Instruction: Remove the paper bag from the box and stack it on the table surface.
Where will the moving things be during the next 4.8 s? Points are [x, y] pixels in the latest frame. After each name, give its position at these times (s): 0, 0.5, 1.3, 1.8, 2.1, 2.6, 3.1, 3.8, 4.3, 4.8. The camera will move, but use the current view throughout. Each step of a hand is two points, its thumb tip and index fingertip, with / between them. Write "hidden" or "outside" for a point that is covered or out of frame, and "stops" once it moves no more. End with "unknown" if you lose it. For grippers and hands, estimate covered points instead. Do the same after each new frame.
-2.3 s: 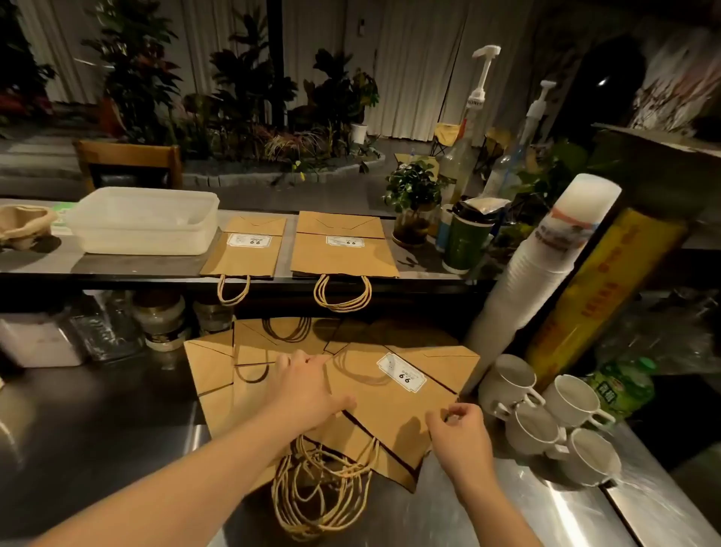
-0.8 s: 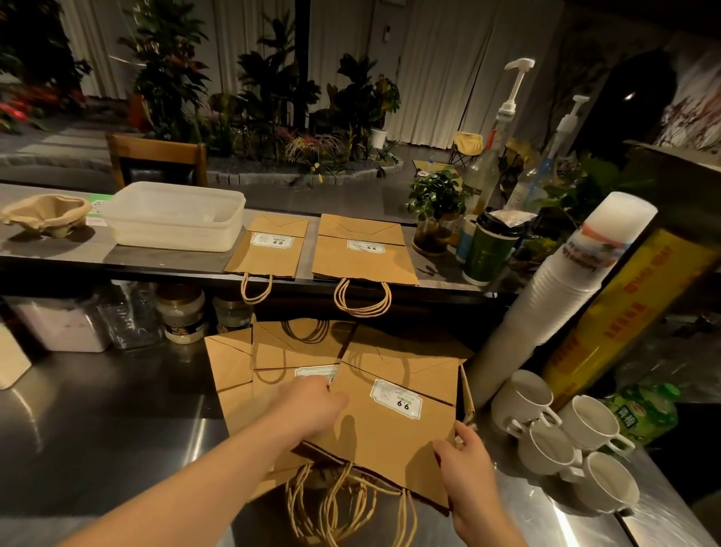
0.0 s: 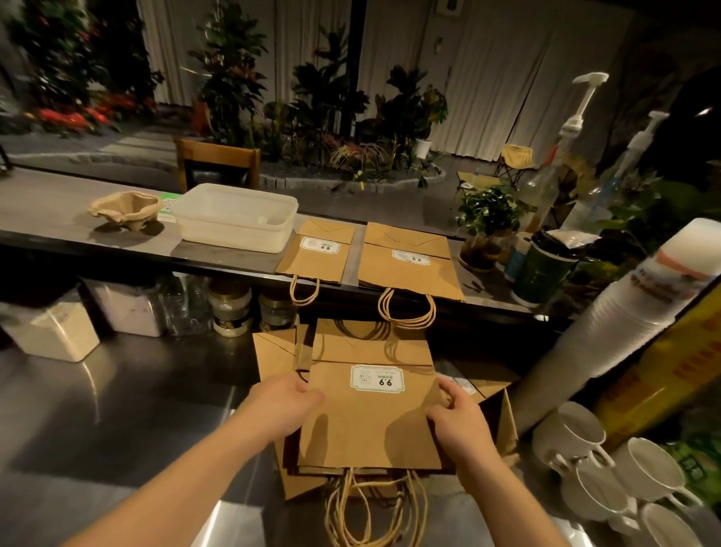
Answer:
stack of wide brown paper bags: [370, 400] [355, 401] [351, 404] [333, 414] [331, 421] [328, 422] [331, 412] [331, 379] [363, 319] [387, 284]
left hand: [320, 390]/[310, 408] [295, 391]/[289, 412] [280, 376]/[258, 370] [275, 381]/[276, 389] [279, 380]/[278, 386] [276, 380]/[275, 381] [280, 369]/[281, 366] [277, 340]/[282, 328] [316, 282]/[315, 274] [340, 265]/[343, 255]
right hand: [426, 401]/[434, 373] [414, 404]/[423, 381] [402, 394]/[418, 372] [386, 398]/[392, 370] [382, 406]/[386, 382] [383, 406]/[391, 382] [387, 384]/[384, 368] [388, 384]/[387, 370] [424, 338]/[429, 317] [442, 300]/[454, 273]

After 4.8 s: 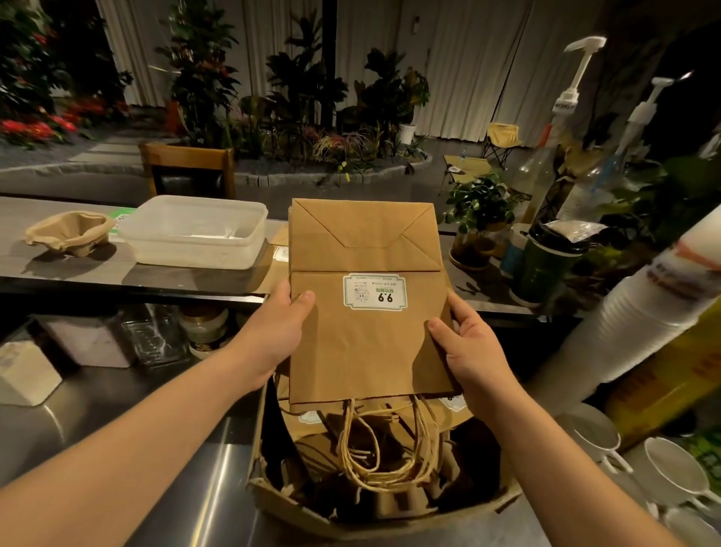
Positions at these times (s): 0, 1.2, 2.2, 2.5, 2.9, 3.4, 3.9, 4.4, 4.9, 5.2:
stack of wide brown paper bags: [367, 302] [392, 259] [397, 262] stops
left hand: [311, 286]/[313, 273] [355, 249]/[343, 247] [356, 301]/[335, 294] [364, 297]/[336, 295] [363, 290]/[335, 291] [359, 222]/[367, 247] [359, 312]/[346, 281] [360, 303]/[343, 292] [364, 297]/[342, 276] [353, 293]/[344, 250]
right hand: [432, 316]/[444, 282] [442, 263]/[444, 255] [441, 310]/[453, 285] [444, 301]/[455, 284] [447, 297]/[456, 277] [451, 264]/[449, 283] [450, 315]/[459, 288] [450, 303]/[455, 291] [447, 298]/[459, 288] [454, 302]/[463, 282]

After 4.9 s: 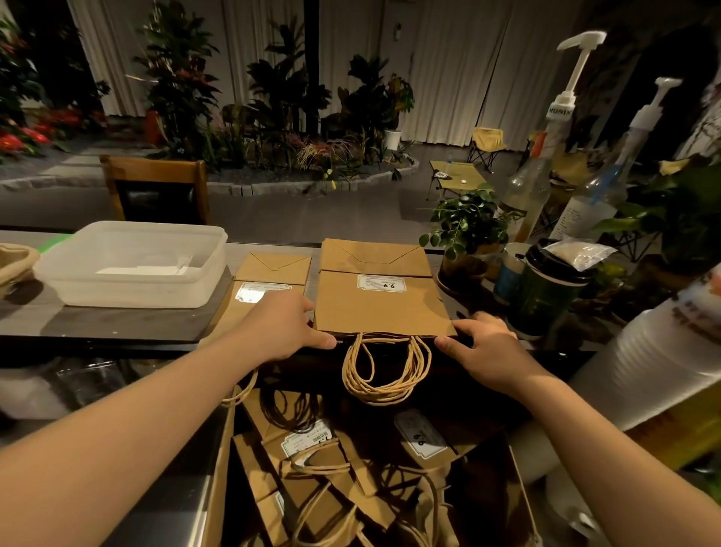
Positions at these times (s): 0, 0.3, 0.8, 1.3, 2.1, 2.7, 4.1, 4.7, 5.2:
stack of narrow brown paper bags: [360, 460] [360, 460] [360, 460] [360, 460] [367, 475] [378, 479] [375, 490] [373, 505] [380, 488]
left hand: [337, 340]/[312, 312] [324, 337]/[314, 282] [324, 333]/[325, 318] [315, 421]/[321, 414] [287, 453]/[246, 429] [314, 452]/[268, 447] [297, 480]/[309, 468] [336, 487]/[333, 472] [290, 469]/[258, 447]
right hand: [435, 336]/[449, 320] [444, 341]/[453, 314] [464, 353]/[459, 339] [451, 425]/[443, 419] [456, 464]/[436, 467] [440, 486]/[426, 482] [424, 481]/[417, 482] [388, 500]/[391, 487] [397, 494]/[399, 481]

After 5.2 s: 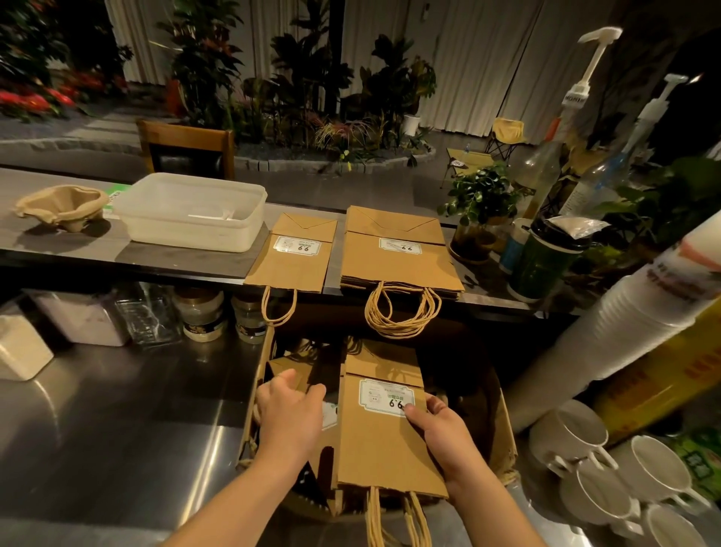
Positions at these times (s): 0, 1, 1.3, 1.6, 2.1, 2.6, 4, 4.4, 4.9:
stack of narrow brown paper bags: [385, 420] [372, 422] [367, 426] [365, 429] [380, 440] [372, 457] [315, 259] [301, 238] [297, 239]
left hand: [320, 380]/[292, 365] [326, 370]/[336, 373] [333, 363]/[339, 365] [340, 373]/[337, 364] [303, 344]/[314, 353] [339, 387]/[334, 375] [276, 272]/[283, 269] [265, 247]/[263, 246] [258, 242]/[257, 233]
right hand: [404, 408]/[407, 400] [394, 398]/[392, 384] [390, 402]/[387, 387] [384, 402]/[389, 384] [400, 413]/[386, 387] [385, 420]/[367, 386] [350, 258]/[345, 263] [333, 242]/[337, 244] [333, 242]/[334, 245]

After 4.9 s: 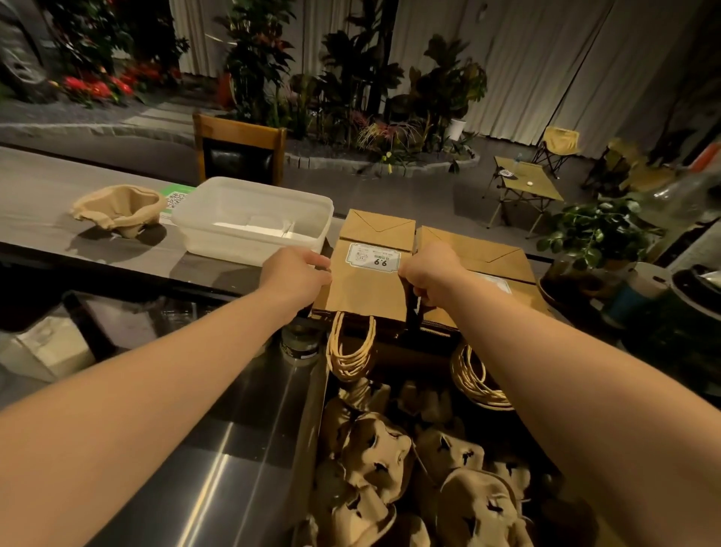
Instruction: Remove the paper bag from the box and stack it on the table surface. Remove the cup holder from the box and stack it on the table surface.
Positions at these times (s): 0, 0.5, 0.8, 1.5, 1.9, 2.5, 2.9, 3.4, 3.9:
brown pulp cup holder: [375, 455] [375, 455] [375, 455] [375, 455] [375, 455] [375, 455] [375, 455] [380, 461] [408, 493]
left hand: [326, 268]/[325, 256] [312, 290]/[310, 281] [320, 321]/[317, 293] [329, 313]/[326, 307] [310, 314]/[317, 284] [305, 394]/[315, 397] [402, 488]/[405, 477] outside/[423, 534] [388, 465]/[401, 459]
right hand: [410, 273]/[409, 276] [424, 295]/[417, 299] [386, 334]/[406, 324] [391, 326]/[407, 322] [398, 328]/[409, 303] [449, 403]/[440, 398] [475, 470]/[482, 437] [471, 537]/[493, 478] [524, 508]/[518, 490]

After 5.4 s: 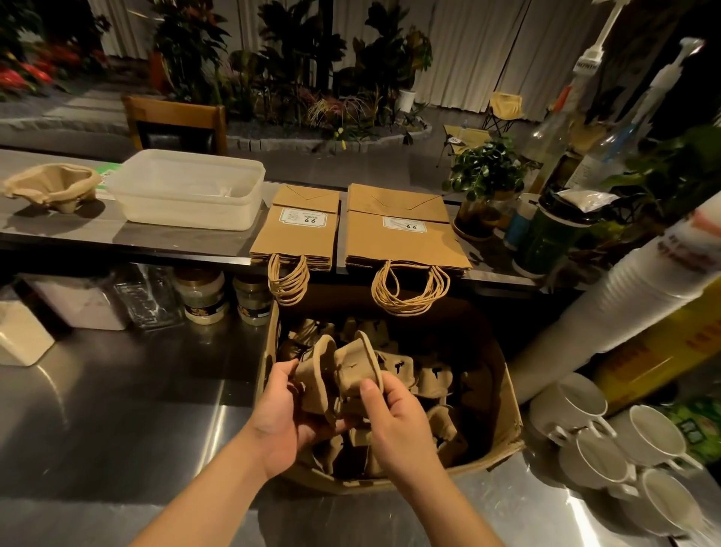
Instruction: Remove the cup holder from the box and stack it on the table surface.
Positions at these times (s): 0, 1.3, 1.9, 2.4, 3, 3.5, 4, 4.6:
brown pulp cup holder: [358, 372] [314, 367] [316, 368] [319, 366] [332, 381] [335, 383] [345, 376] [338, 380]
brown pulp cup holder: [317, 376] [305, 379] [308, 381] [313, 382] [317, 390] [316, 390] [319, 377] [319, 377]
brown pulp cup holder: [395, 370] [395, 370] [395, 370] [387, 379] [406, 381] [375, 386] [379, 381] [372, 384]
left hand: [294, 360]/[334, 372] [302, 362]/[312, 351] [303, 361]/[313, 352] [316, 375]/[312, 345] [314, 358]/[325, 351] [314, 359]/[336, 359] [316, 378]/[319, 346] [346, 402]/[322, 343]
right hand: [365, 376]/[349, 382] [368, 400]/[398, 348] [374, 421]/[377, 355] [411, 393]/[405, 344] [414, 378]/[414, 357] [388, 376]/[377, 351] [377, 396]/[371, 384] [364, 401]/[362, 394]

